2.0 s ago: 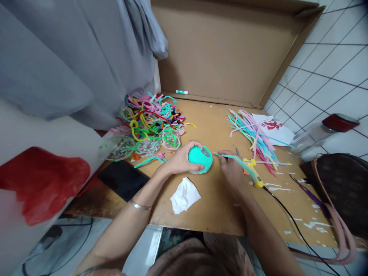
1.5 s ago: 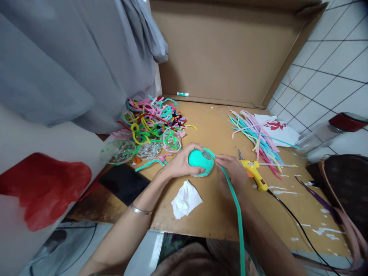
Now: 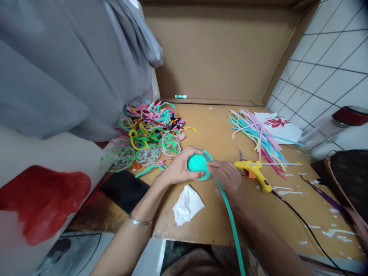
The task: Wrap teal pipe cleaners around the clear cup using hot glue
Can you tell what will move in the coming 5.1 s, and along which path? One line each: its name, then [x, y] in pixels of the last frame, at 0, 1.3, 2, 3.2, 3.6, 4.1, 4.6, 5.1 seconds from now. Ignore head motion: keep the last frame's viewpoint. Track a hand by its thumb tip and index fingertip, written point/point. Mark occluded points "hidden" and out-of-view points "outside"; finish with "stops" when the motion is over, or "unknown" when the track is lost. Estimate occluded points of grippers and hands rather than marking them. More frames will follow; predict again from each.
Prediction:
long teal pipe cleaner: [231, 215] [256, 203] [256, 202] [253, 205] stops

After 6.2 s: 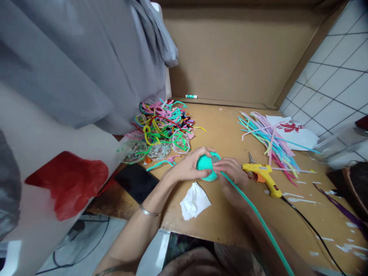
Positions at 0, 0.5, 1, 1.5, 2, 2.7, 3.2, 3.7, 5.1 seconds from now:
long teal pipe cleaner: [254, 209] [260, 207] [259, 208] [260, 211] [239, 215] [233, 215] [230, 215] [228, 214] [231, 212]
left hand: [209, 174]/[211, 160] [208, 173]/[210, 160] [211, 167]/[210, 161] [212, 162]/[211, 161] [210, 162]/[210, 160] [210, 163]/[210, 160] [209, 163]/[210, 158] [209, 163]/[209, 156] [209, 176]/[217, 156]
right hand: [216, 170]/[212, 172] [219, 166]/[215, 169] [218, 167]/[214, 169] [218, 168]/[214, 169] [224, 165]/[215, 163] [216, 163]/[209, 155] [215, 164]/[208, 156] [214, 164]/[206, 159] [220, 156]/[212, 157]

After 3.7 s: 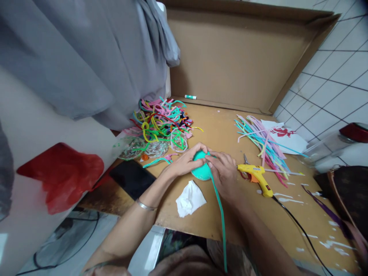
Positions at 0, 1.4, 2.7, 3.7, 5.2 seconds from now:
long teal pipe cleaner: [222, 211] [225, 209] [221, 209] [206, 208] [207, 212]
yellow hot glue gun: [258, 175] [258, 175] [258, 175] [258, 175] [251, 171]
left hand: [206, 161]/[206, 155] [205, 174]/[214, 155] [210, 177]/[211, 151] [206, 174]/[208, 152] [205, 173]/[209, 152]
right hand: [211, 163]/[203, 158] [217, 156]/[209, 156] [213, 167]/[210, 167] [218, 166]/[209, 157] [247, 173]/[262, 176]

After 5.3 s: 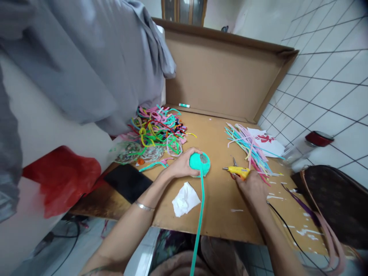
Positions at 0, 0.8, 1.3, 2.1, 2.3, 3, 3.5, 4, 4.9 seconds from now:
long teal pipe cleaner: [202, 210] [193, 207] [193, 207] [148, 152] [139, 164] [143, 157] [138, 161] stops
yellow hot glue gun: [240, 172] [231, 151] [226, 154] stops
left hand: [199, 174]/[202, 155] [200, 174]/[200, 154] [204, 167]/[202, 155] [198, 154]/[203, 155] stops
right hand: [236, 174]/[248, 175] [227, 156]/[231, 158] [222, 159]/[228, 163] [222, 160]/[225, 160] [223, 161]/[225, 160] [224, 162]/[225, 160] [225, 162]/[226, 161] stops

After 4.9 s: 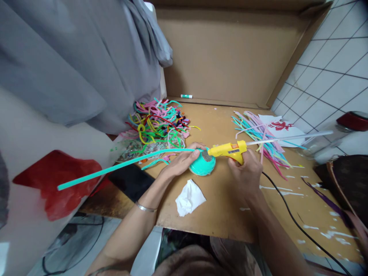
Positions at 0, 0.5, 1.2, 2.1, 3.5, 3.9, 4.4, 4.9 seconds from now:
long teal pipe cleaner: [131, 162] [133, 161] [133, 160] [131, 163] [175, 211] [202, 212] [250, 192] [254, 190]
yellow hot glue gun: [231, 150] [231, 150] [231, 150] [232, 150] [242, 155] [243, 158] stops
left hand: [200, 150]/[207, 153] [199, 151]/[208, 152] [199, 151]/[208, 151] [200, 152]/[209, 152] [207, 173]/[205, 149] stops
right hand: [233, 157]/[234, 158] [234, 157]/[235, 158] [234, 157]/[235, 158] [235, 157]/[235, 157] [239, 155]/[248, 154] [206, 170]/[202, 161] [217, 164]/[212, 162] [217, 162]/[212, 164]

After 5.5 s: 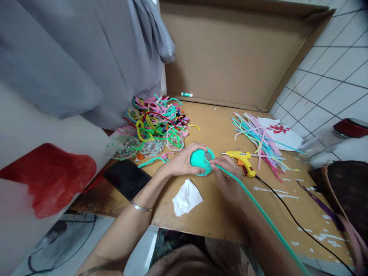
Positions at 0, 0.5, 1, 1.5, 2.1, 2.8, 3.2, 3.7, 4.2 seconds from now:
long teal pipe cleaner: [251, 196] [251, 200] [251, 199] [253, 201] [253, 200] [252, 200] [252, 200] [241, 204] [222, 209]
left hand: [203, 172]/[208, 152] [204, 171]/[207, 152] [206, 172]/[208, 151] [208, 171]/[208, 150] [207, 171]/[204, 153] [207, 171]/[205, 156] [209, 179]/[205, 156] [206, 175]/[204, 156] [206, 178]/[205, 158]

